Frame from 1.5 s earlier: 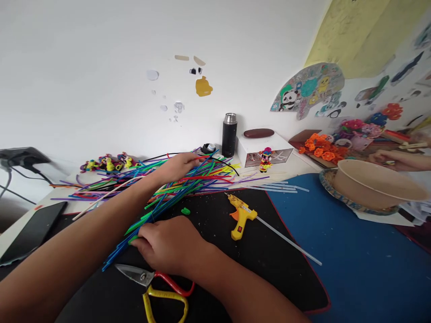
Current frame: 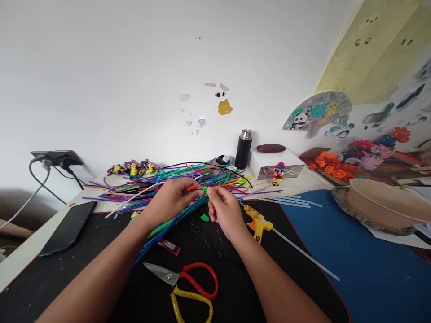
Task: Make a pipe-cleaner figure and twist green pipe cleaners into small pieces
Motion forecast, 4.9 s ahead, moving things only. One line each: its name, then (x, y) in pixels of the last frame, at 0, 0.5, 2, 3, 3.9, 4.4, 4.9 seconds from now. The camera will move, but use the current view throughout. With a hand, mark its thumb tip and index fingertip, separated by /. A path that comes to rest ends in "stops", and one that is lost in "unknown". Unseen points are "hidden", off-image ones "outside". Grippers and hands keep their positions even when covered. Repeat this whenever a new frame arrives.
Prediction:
red pipe cleaner: (194, 188) (196, 187) (196, 233) (199, 222) (205, 224) (202, 227) (203, 230)
small twisted green pipe-cleaner piece: (205, 190) hidden (195, 176) (186, 169) (192, 174) (195, 179) (190, 174)
left hand: (205, 193)/(200, 197) (207, 192)/(200, 197) (198, 175)/(193, 185) (187, 169)/(186, 176) (194, 177)/(192, 182) (194, 179)/(194, 184) (193, 175)/(188, 182)
right hand: (207, 186)/(205, 197) (205, 189)/(204, 200) (190, 202)/(196, 216) (190, 199)/(194, 214) (195, 197)/(197, 206) (195, 195)/(193, 208) (193, 198)/(192, 210)

